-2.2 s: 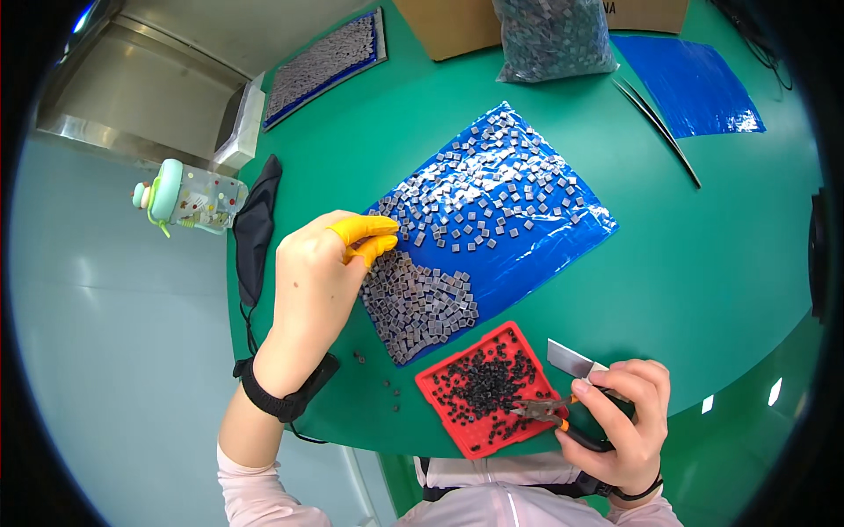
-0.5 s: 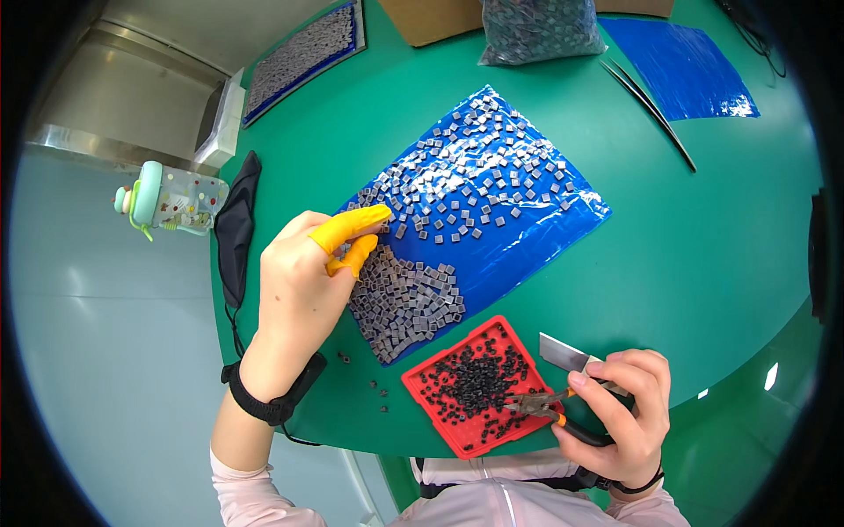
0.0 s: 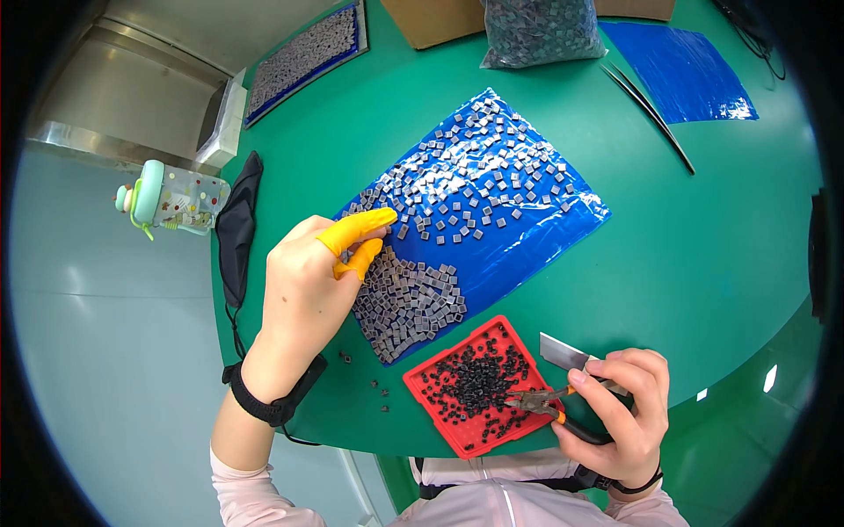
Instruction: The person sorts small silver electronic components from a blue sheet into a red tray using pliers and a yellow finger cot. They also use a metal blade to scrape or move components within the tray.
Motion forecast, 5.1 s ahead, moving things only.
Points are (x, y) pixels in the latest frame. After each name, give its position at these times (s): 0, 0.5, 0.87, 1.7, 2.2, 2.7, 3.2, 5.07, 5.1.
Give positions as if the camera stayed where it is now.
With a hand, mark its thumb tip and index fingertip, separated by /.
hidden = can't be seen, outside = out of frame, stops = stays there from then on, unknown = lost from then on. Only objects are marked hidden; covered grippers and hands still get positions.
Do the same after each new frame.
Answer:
black and orange pliers: (556, 404) (556, 402) (561, 402) (563, 409) (514, 473) (512, 476) (504, 489) stops
small silver square component: hidden (383, 231) hidden hidden (459, 470) (456, 474) (462, 482) (461, 490) (462, 490)
left hand: (366, 251)/(382, 220) (362, 247)/(376, 216) (312, 352)/(313, 328) (338, 427)/(332, 421) (435, 462)/(428, 451) (440, 465)/(438, 454) (465, 482)/(462, 477) (461, 485)/(467, 476) (462, 487)/(469, 479)

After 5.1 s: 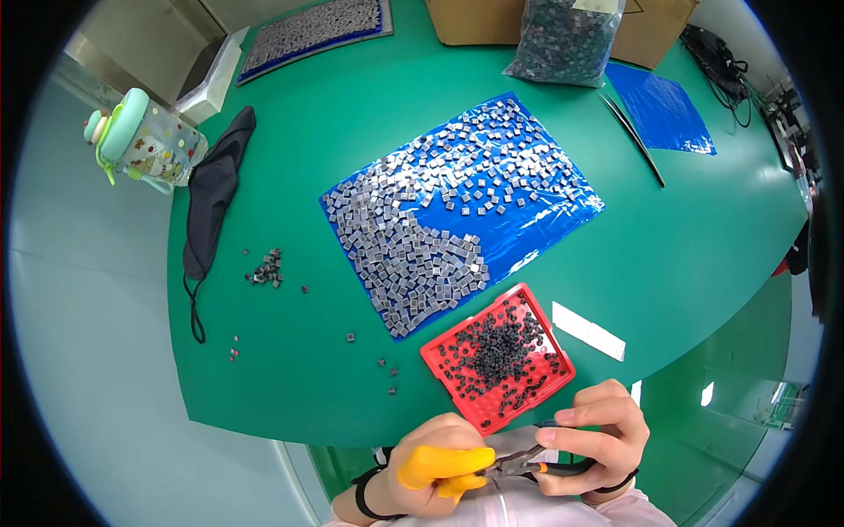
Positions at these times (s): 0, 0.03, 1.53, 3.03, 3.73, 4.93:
black and orange pliers: (538, 460) (538, 460) (562, 388) (648, 290) stops
flat metal blade: (588, 331) (588, 331) (588, 331) (591, 323) (545, 422) (536, 432)
left hand: (476, 468)/(487, 454) (476, 471)/(489, 458) (471, 455)/(472, 438) (463, 440)/(464, 428) (470, 447)/(479, 431) (479, 443)/(480, 426)
right hand: (531, 468)/(541, 438) (531, 468)/(540, 438) (560, 410)/(571, 366) (615, 349)/(608, 321) (542, 422)/(556, 416) (535, 436)/(538, 430)

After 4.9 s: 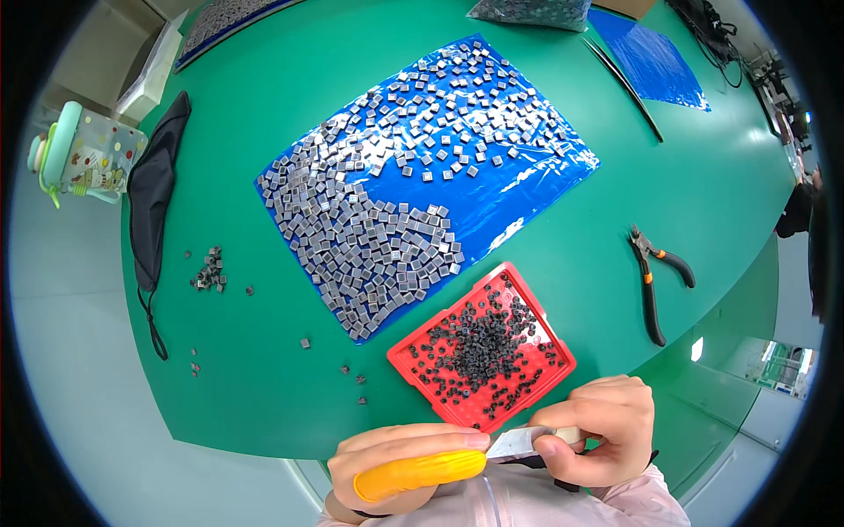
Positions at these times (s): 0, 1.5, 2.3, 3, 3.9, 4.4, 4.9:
flat metal blade: (534, 440) (601, 292) stops
left hand: (470, 451)/(469, 435) (358, 451)/(339, 449) (304, 197)/(329, 163) (291, 197)/(314, 163) (303, 208)/(345, 160) (312, 205)/(347, 162) (306, 207)/(337, 163)
right hand: (532, 439)/(536, 432) (610, 320)/(611, 280) (596, 340)/(604, 300) (588, 340)/(592, 302) unknown

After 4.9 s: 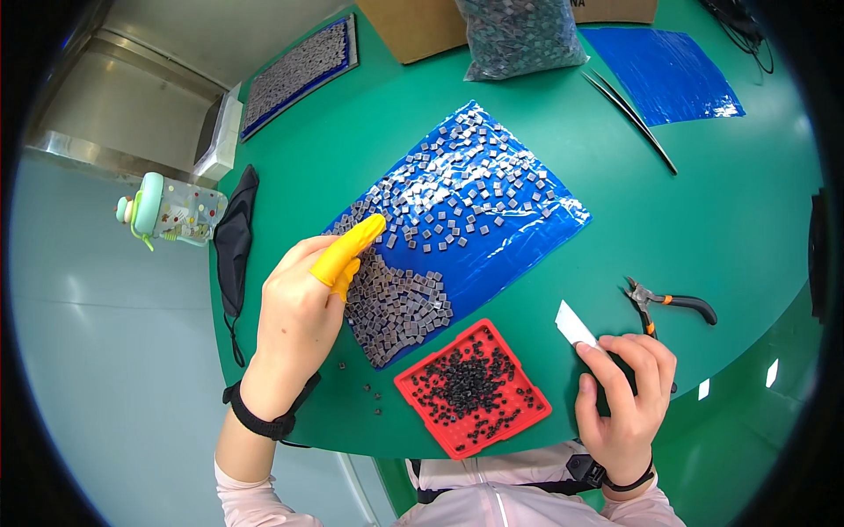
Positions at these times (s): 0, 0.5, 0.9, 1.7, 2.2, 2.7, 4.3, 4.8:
black and orange pliers: (657, 308) (657, 308) (657, 308) (671, 306) (546, 469) (470, 474) (467, 482) (471, 484)
flat metal blade: (587, 343) (589, 341) (592, 344) (591, 368) stops
small silver square component: (342, 365) (342, 365) (342, 365) (388, 435) (421, 475) (463, 465) (443, 480) (464, 482)
left hand: (345, 268)/(363, 236) (355, 279)/(368, 250) (312, 318)/(315, 285) (341, 391)/(340, 374) (406, 473)/(399, 455) (446, 458)/(446, 446) (426, 480)/(430, 460) (462, 481)/(453, 471)
right hand: (587, 381)/(589, 350) (592, 377)/(590, 348) (615, 386)/(621, 353) (681, 331)/(693, 282) (544, 475)/(587, 428) (488, 474)/(502, 441) (491, 483)/(500, 455) (490, 486)/(501, 453)

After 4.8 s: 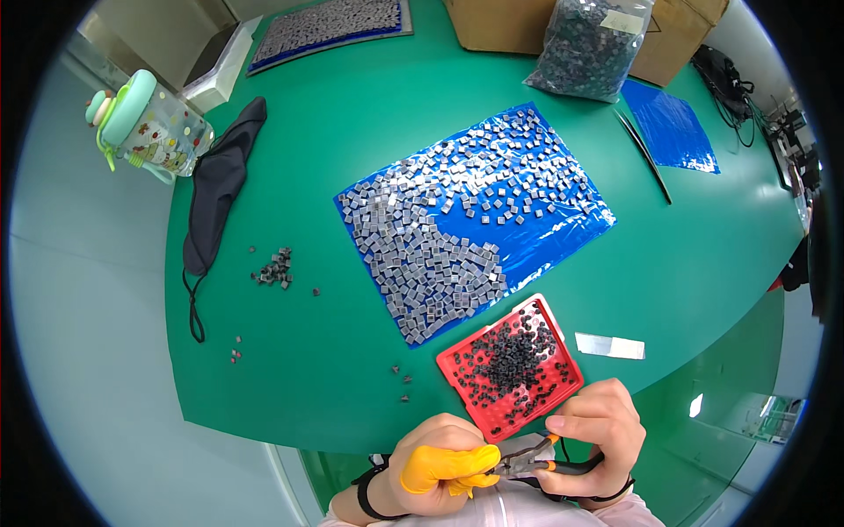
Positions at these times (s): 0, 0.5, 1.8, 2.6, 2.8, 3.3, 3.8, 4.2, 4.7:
black and orange pliers: (547, 455) (544, 455) (572, 396) (574, 436) (574, 436) (578, 435) (582, 421) (601, 457) (600, 454)
small silver square component: (491, 470) (485, 470) (483, 465) (509, 453) (511, 454) (510, 456) (513, 458) (525, 457) (534, 456)
left hand: (491, 469)/(496, 455) (478, 459)/(483, 446) (478, 458)/(479, 440) (499, 444)/(504, 433) (505, 448)/(506, 430) (506, 452)/(506, 435) (516, 460)/(513, 436) (525, 459)/(522, 438) (518, 456)/(516, 431)
right hand: (525, 467)/(551, 426) (524, 464)/(551, 429) (564, 415)/(589, 375) (549, 449)/(578, 410) (546, 449)/(580, 409) (545, 452)/(585, 409) (551, 440)/(581, 400) (541, 464)/(574, 431) (541, 460)/(568, 432)

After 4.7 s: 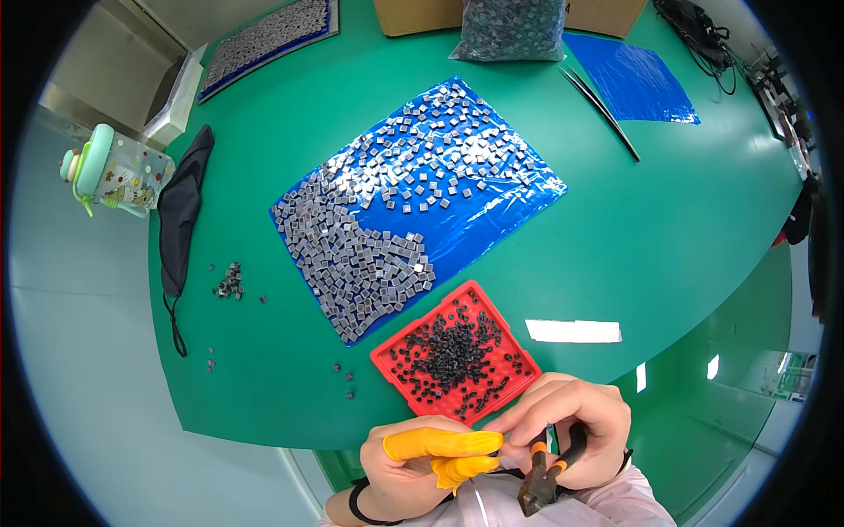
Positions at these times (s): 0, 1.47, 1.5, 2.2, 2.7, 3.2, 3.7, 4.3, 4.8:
black and orange pliers: (549, 461) (641, 314) (644, 309) (645, 288) stops
left hand: (473, 453)/(472, 427) (331, 421)/(316, 407) (309, 404)/(292, 385) (317, 223)/(329, 203) (310, 230)/(326, 203) (305, 226)/(318, 196) (328, 244)/(340, 202) (323, 239)/(342, 195) (325, 237)/(347, 191)
right hand: (489, 461)/(512, 434) (634, 331)/(640, 303) (643, 321)/(648, 295) (636, 306)/(656, 273) stops

